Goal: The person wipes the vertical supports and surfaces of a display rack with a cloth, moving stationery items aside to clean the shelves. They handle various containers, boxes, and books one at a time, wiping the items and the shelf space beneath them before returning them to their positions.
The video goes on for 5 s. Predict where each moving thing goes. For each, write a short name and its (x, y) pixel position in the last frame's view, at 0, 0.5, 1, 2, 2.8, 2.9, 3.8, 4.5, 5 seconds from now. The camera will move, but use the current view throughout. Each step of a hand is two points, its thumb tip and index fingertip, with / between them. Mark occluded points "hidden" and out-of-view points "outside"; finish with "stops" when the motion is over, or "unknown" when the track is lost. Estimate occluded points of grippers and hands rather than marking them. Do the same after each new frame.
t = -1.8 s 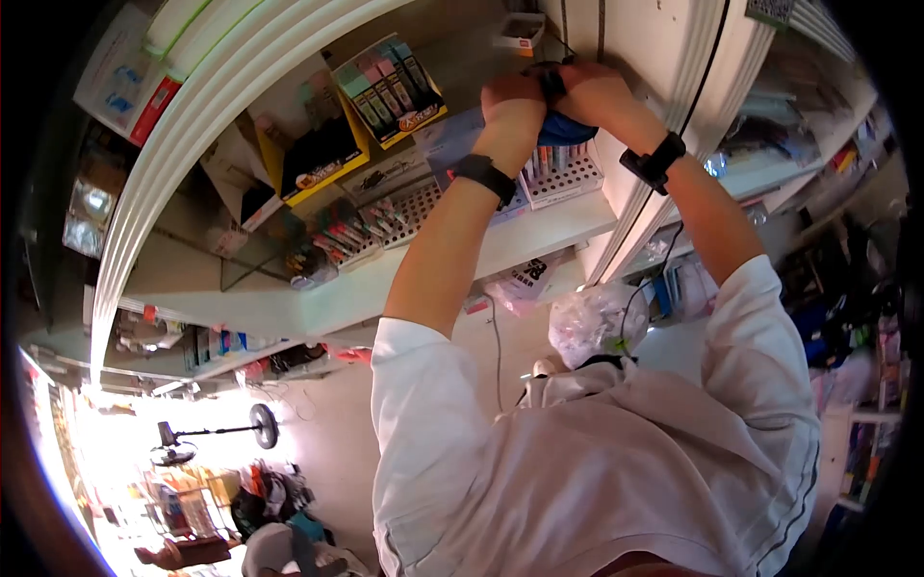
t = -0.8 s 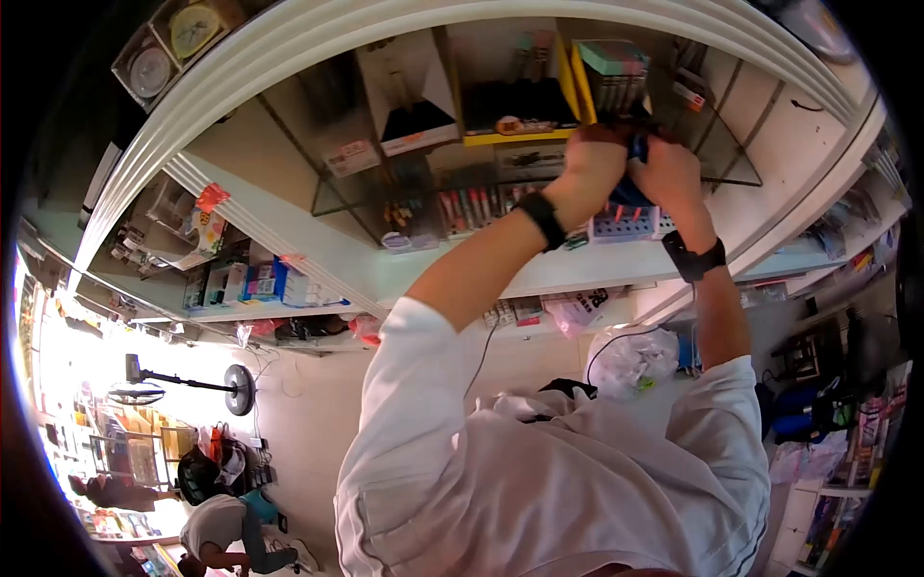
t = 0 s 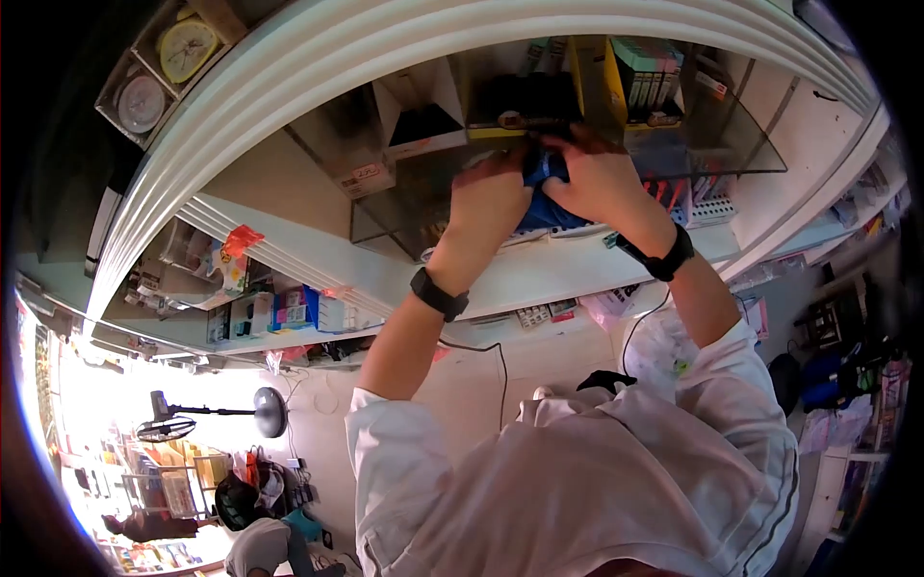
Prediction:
blue cleaning cloth: (543, 188) (566, 173) (566, 175) (483, 207) (437, 201) (446, 195) (641, 172) (704, 156) (696, 150)
left hand: (519, 187)/(523, 150) (565, 150)/(563, 122) (560, 159)/(555, 124) (465, 206)/(464, 170) (419, 179)/(433, 144) (431, 174)/(445, 137) (646, 213)/(633, 127) (723, 167)/(686, 112) (716, 156)/(680, 108)
right hand: (548, 178)/(541, 136) (579, 164)/(587, 134) (575, 173)/(582, 146) (479, 210)/(486, 183) (446, 196)/(452, 160) (460, 188)/(454, 147) (643, 167)/(644, 143) (700, 130)/(694, 119) (694, 126)/(689, 112)

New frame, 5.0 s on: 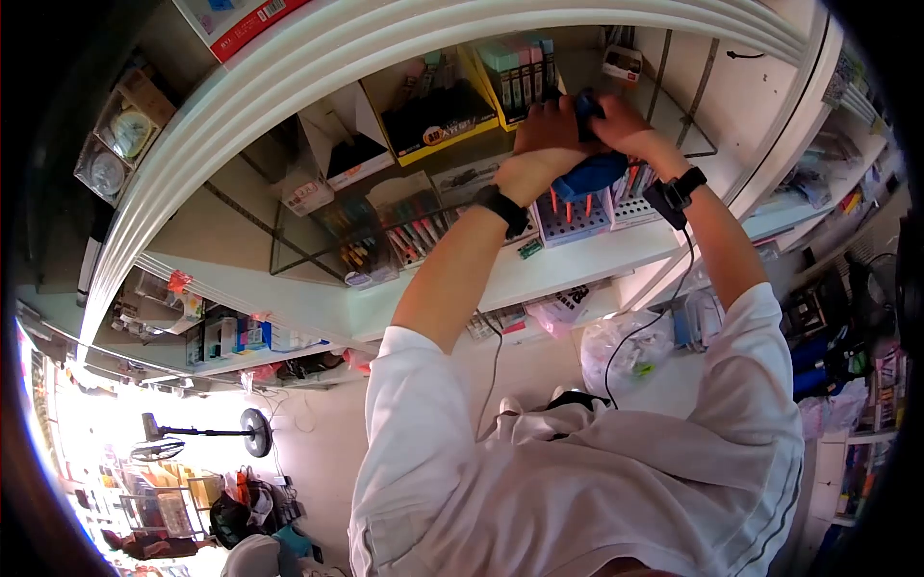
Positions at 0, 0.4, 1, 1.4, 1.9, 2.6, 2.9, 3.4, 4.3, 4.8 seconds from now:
blue cleaning cloth: (589, 147) (620, 126) (616, 124) (612, 133) (676, 139) (660, 196) (515, 269) (389, 304) (391, 306) (445, 308)
left hand: (606, 150)/(563, 106) (635, 128)/(591, 88) (623, 131)/(576, 90) (614, 138)/(571, 94) (686, 154)/(667, 107) (657, 230)/(651, 189) (515, 298)/(510, 266) (388, 340)/(372, 320) (383, 332)/(372, 310) (432, 321)/(430, 301)
right hand: (587, 123)/(586, 109) (612, 96)/(592, 87) (601, 96)/(571, 90) (594, 104)/(572, 97) (680, 132)/(671, 117) (665, 203)/(654, 174) (526, 286)/(514, 251) (383, 338)/(372, 312) (376, 330)/(373, 305) (434, 322)/(438, 297)

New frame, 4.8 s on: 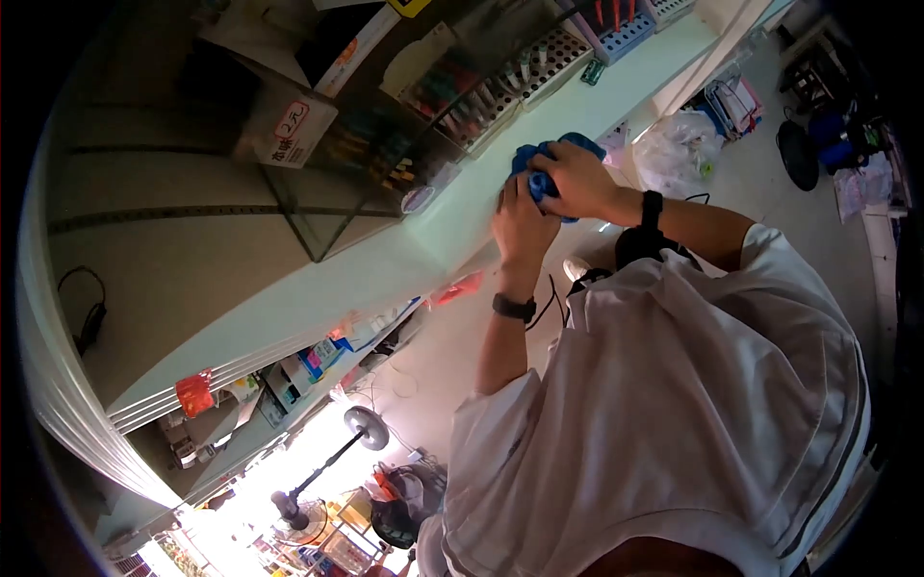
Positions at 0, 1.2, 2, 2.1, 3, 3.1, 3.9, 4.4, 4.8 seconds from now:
blue cleaning cloth: (550, 173) (651, 85) (691, 62) (683, 64) (719, 73) (728, 79) outside (762, 3) hidden
left hand: (541, 197)/(527, 174) (651, 112)/(625, 89) (688, 85)/(676, 55) (683, 87)/(668, 58) (717, 90)/(708, 63) (718, 87)/(715, 58) (762, 3)/outside (766, 22)/outside unknown
right hand: (546, 196)/(535, 165) (646, 104)/(640, 86) (691, 84)/(680, 50) (681, 86)/(669, 55) (725, 84)/(717, 59) (733, 83)/(726, 56) (755, 6)/outside (762, 24)/outside unknown

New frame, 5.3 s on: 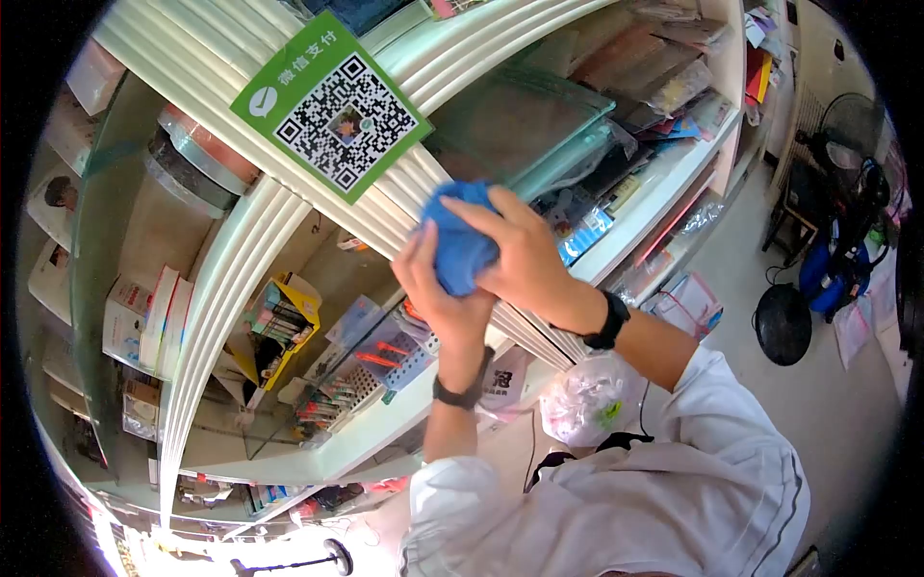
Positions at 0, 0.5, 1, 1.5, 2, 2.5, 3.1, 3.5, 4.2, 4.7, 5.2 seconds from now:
blue cleaning cloth: (461, 237) (541, 316) (540, 269) (537, 259) (504, 348) (453, 317) (451, 318) (438, 377) (485, 345) (472, 372) (341, 463)
left hand: (477, 260)/(434, 222) (539, 338)/(532, 302) (568, 276)/(570, 246) (561, 283)/(567, 249) (524, 374)/(496, 348) (472, 330)/(443, 308) (466, 332)/(442, 306) (440, 391)/(433, 371) (493, 363)/(479, 342) (473, 386)/(470, 368) (351, 474)/(336, 458)
right hand: (475, 255)/(447, 199) (544, 323)/(542, 295) (553, 254)/(543, 254) (549, 245)/(537, 249) (515, 348)/(513, 323) (448, 339)/(437, 313) (450, 335)/(445, 311) (436, 388)/(435, 367) (488, 360)/(487, 341) (480, 377)/(478, 361) (348, 471)/(338, 457)

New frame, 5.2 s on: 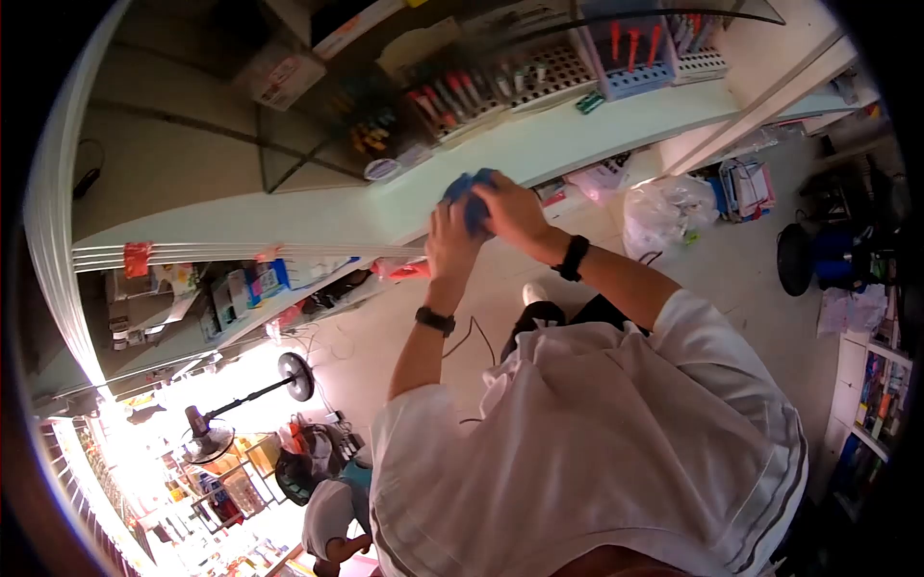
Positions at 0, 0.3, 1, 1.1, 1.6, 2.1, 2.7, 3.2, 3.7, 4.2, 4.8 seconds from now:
blue cleaning cloth: (472, 202) (423, 218) (539, 186) (529, 208) (367, 264) (228, 268) (156, 292) (180, 265) (136, 234) (202, 252) (202, 184)
left hand: (480, 227)/(466, 191) (431, 221)/(412, 193) (539, 218)/(529, 182) (533, 235)/(521, 200) (371, 292)/(344, 272) (249, 277)/(213, 280) (182, 282)/(141, 303) (190, 258)/(172, 232) (147, 215)/(133, 191) (215, 287)/(179, 296) (227, 212)/(210, 186)
right hand: (485, 217)/(474, 188) (427, 221)/(424, 199) (542, 209)/(543, 176) (536, 225)/(535, 193) (404, 286)/(370, 247) (250, 292)/(211, 268) (188, 307)/(140, 310) (197, 289)/(155, 287) (160, 275)/(115, 275) (243, 275)/(217, 232) (233, 203)/(228, 192)

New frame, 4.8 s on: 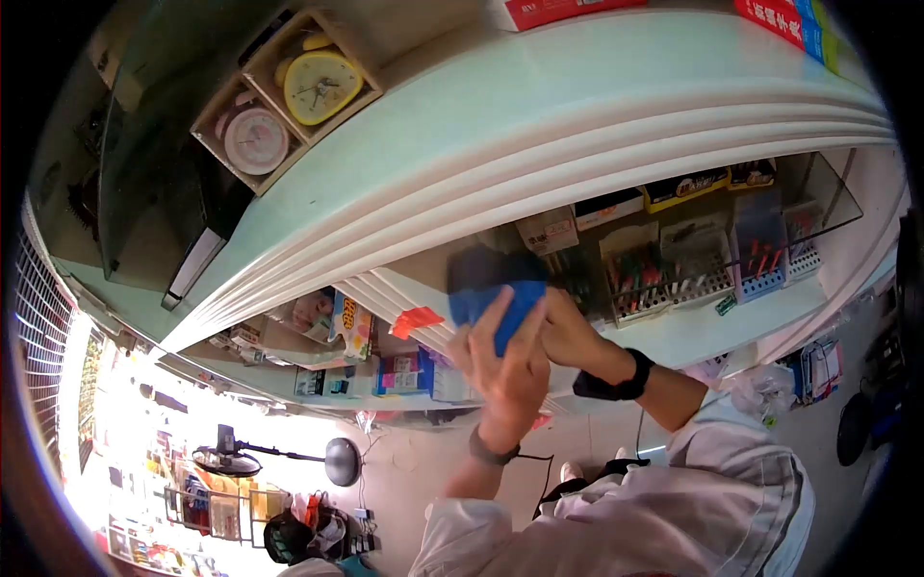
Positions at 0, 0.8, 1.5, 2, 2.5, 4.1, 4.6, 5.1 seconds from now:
blue cleaning cloth: (497, 294) (727, 264) (653, 281) (742, 279) (370, 162) hidden hidden hidden
left hand: (525, 331)/(542, 309) (729, 288)/(722, 249) (657, 300)/(644, 259) (736, 320)/(757, 271) (299, 132)/(280, 58) unknown
right hand: (510, 322)/(500, 309) (732, 284)/(740, 247) (656, 314)/(663, 277) (741, 318)/(753, 282) (382, 193)/(371, 44) unknown

